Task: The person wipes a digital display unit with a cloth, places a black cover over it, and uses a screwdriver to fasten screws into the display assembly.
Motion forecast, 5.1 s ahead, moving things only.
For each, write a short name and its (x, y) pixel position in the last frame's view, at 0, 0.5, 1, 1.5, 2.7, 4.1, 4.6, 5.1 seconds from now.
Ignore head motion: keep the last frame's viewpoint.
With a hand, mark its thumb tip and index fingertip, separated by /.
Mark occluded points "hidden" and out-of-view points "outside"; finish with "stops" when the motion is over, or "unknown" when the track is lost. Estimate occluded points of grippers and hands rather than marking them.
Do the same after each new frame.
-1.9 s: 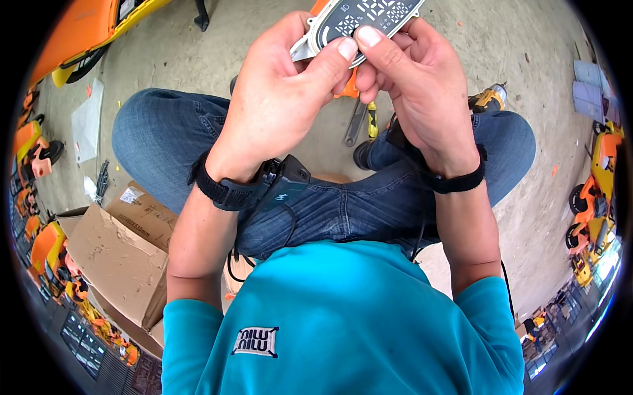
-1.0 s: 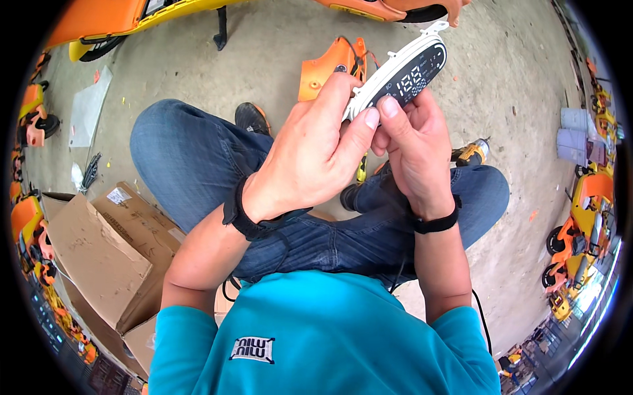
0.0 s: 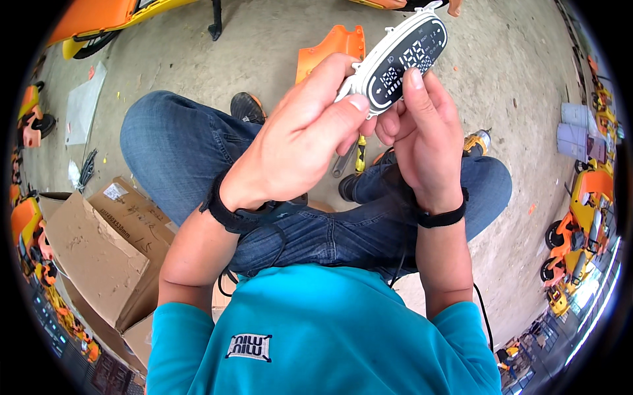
white-framed digital display unit: (400, 61) (397, 59) (396, 62) (393, 61) (394, 113) (395, 118) (390, 116) (391, 114)
left hand: (363, 99)/(379, 78) (355, 77)/(369, 87) (377, 97)/(377, 80) (363, 97)/(361, 90) (391, 127)/(387, 105) (393, 140)/(377, 125) (394, 130)/(381, 121) (394, 128)/(384, 118)
right hand: (415, 73)/(387, 68) (409, 76)/(384, 67) (385, 87)/(382, 70) (381, 94)/(383, 67) (422, 78)/(427, 36) (421, 85)/(420, 64) (433, 77)/(409, 56) (436, 75)/(408, 65)

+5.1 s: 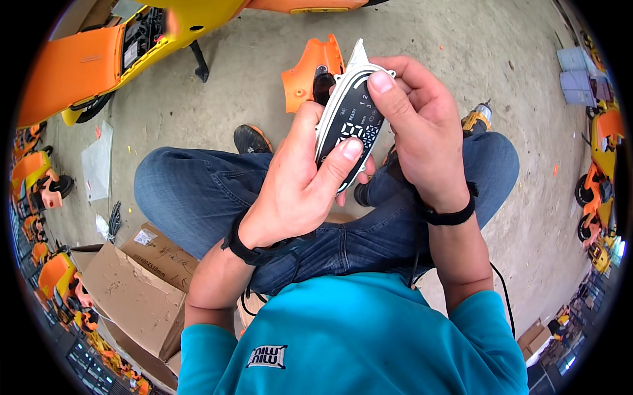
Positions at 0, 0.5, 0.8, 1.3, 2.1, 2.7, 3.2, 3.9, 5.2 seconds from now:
white-framed digital display unit: (350, 126) (347, 119) (347, 125) (349, 127) (347, 127) (346, 124) (314, 105) (309, 120) (354, 131)
left hand: (356, 139)/(350, 130) (351, 132)/(349, 123) (349, 137)/(347, 126) (353, 140)/(348, 129) (351, 138)/(347, 125) (351, 133)/(346, 123) (300, 105)/(323, 85) (289, 98)/(295, 90) (352, 135)/(352, 141)
right hand: (379, 74)/(356, 72) (368, 72)/(358, 60) (335, 107)/(351, 75) (356, 88)/(355, 81) (355, 89)/(350, 75) (361, 85)/(347, 73) (330, 119)/(339, 61) (325, 126)/(325, 117) (379, 90)/(368, 52)

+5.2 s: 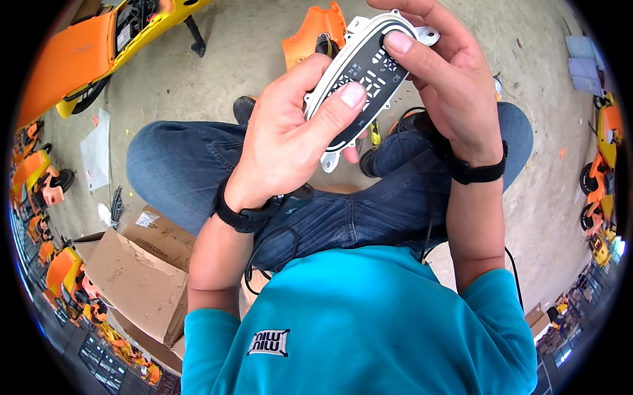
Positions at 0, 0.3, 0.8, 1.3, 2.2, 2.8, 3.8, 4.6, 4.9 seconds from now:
white-framed digital display unit: (364, 85) (365, 86) (367, 88) (367, 89) (386, 86) (365, 84) (352, 88) (344, 80) (344, 83)
left hand: (362, 88)/(362, 98) (361, 92)/(365, 96) (360, 94)/(365, 98) (367, 83)/(348, 60) (374, 84)/(360, 81) (336, 73)/(341, 75) (282, 50)/(305, 44) (312, 45)/(328, 51) (311, 49)/(327, 50)
right hand: (391, 40)/(377, 4) (389, 42)/(380, 11) (393, 43)/(385, 13) (384, 51)/(382, 12) (387, 62)/(419, 20) (356, 64)/(395, 4) (353, 54)/(358, 23) (343, 57)/(343, 45) (341, 61)/(345, 50)

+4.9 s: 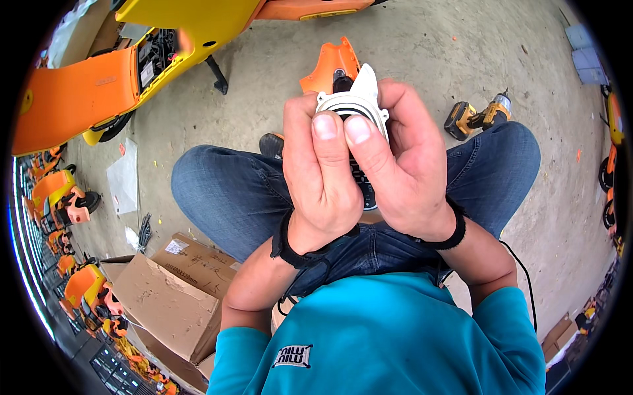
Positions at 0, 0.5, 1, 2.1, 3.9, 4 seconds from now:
white-framed digital display unit: (354, 140) (355, 144) (355, 146) (378, 109) (361, 118) (361, 117)
left hand: (323, 114)/(338, 109) (322, 120)/(338, 112) (325, 123)/(339, 116) (368, 115)/(365, 107) (363, 122)/(361, 110) (361, 124)/(359, 109)
right hand: (350, 124)/(353, 108) (351, 131)/(355, 117) (352, 132)/(354, 118) (400, 67)/(396, 42) (365, 104)/(387, 34) (363, 106)/(385, 34)

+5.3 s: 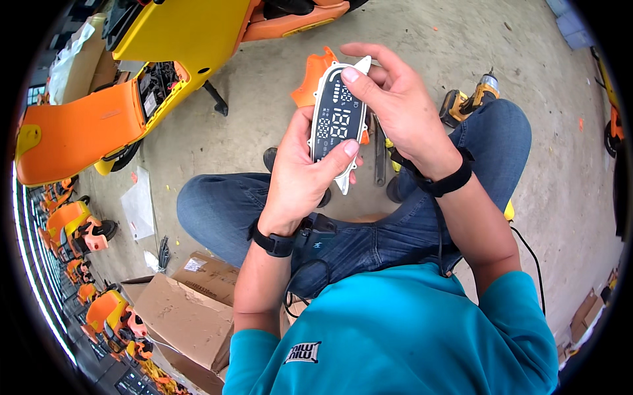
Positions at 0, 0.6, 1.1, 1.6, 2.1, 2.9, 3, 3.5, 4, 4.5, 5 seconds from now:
white-framed digital display unit: (338, 120) (356, 117) (346, 128) (351, 133) (247, 114) (234, 108) (236, 111) (253, 115) (267, 115) (273, 100) (264, 90)
black tinted oval display cover: hidden hidden hidden hidden (331, 116) (336, 98) (336, 97) (329, 33) (317, 35) (270, 72) (245, 112)
left hand: (355, 142)/(340, 113) (337, 138)/(350, 102) (345, 131)/(354, 111) (350, 140)/(358, 119) (239, 117)/(249, 90) (229, 110)/(239, 92) (234, 112)/(242, 95) (256, 108)/(261, 102) (265, 108)/(258, 98) (231, 97)/(277, 74) (201, 108)/(253, 74)
right hand: (347, 73)/(342, 53) (358, 62)/(346, 45) (328, 116)/(335, 60) (340, 81)/(344, 82) (386, 23)/(378, 26) (340, 120)/(339, 115) (340, 118)/(339, 113) (378, 37)/(377, 41) (378, 70)/(381, 58) (323, 125)/(315, 123) (283, 177)/(266, 162)

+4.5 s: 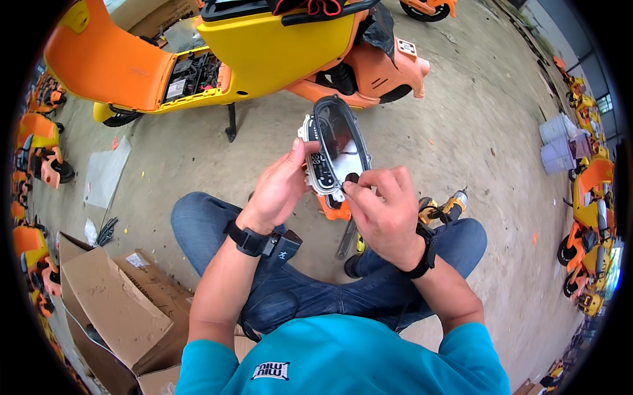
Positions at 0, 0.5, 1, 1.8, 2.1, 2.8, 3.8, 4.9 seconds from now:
white-framed digital display unit: (318, 158) (326, 150) (320, 148) (311, 143) (291, 133) (274, 126) (259, 124) (283, 128)
black tinted oval display cover: (341, 141) (303, 157) (297, 160) (282, 155) (264, 146) (249, 137) (262, 140) (276, 146)
black glove with red cuff: hidden outside outside outside outside outside (291, 119) (284, 169)
left hand: (293, 139)/(327, 139) (268, 133)/(324, 134) (263, 128)/(316, 122) (246, 132)/(300, 123) (228, 127)/(283, 115) (215, 125)/(266, 110) (229, 118)/(278, 100) (243, 126)/(288, 114)
right hand: (354, 193)/(353, 190) (305, 218)/(303, 202) (290, 226)/(303, 167) (390, 96)/(395, 107) (391, 1)/(399, 14) outside (284, 122)/(280, 97) (294, 170)/(276, 140)

